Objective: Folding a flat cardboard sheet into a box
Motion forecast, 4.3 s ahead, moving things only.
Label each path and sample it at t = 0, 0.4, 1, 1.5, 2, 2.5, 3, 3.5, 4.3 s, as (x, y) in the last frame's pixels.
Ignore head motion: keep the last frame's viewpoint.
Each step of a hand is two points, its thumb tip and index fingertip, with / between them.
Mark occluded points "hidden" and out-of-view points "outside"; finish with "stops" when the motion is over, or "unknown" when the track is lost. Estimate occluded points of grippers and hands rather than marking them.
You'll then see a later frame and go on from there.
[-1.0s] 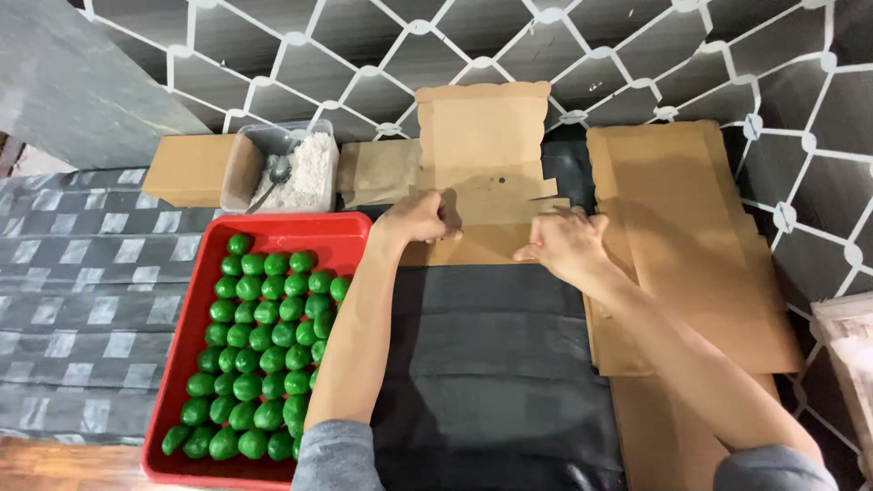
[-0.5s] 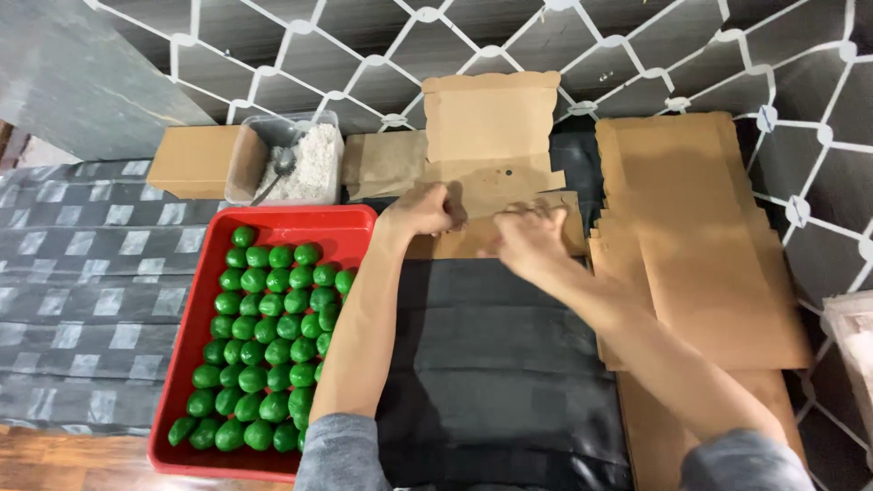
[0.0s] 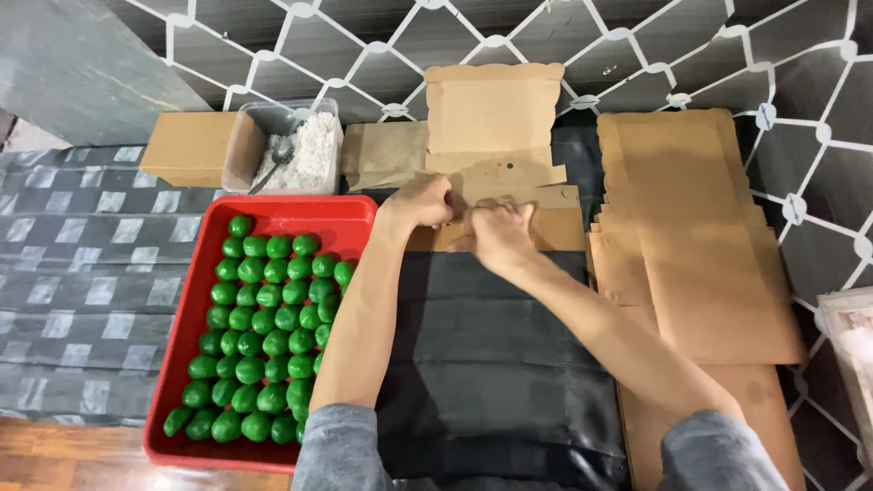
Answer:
right hand: (457, 241)/(469, 239) (510, 247)/(528, 249) (479, 253)/(493, 251) (466, 245)/(467, 241) (527, 245)/(546, 244) (486, 247)/(480, 247) (473, 246)/(476, 243) (529, 250)/(540, 248) (526, 240)/(538, 232)

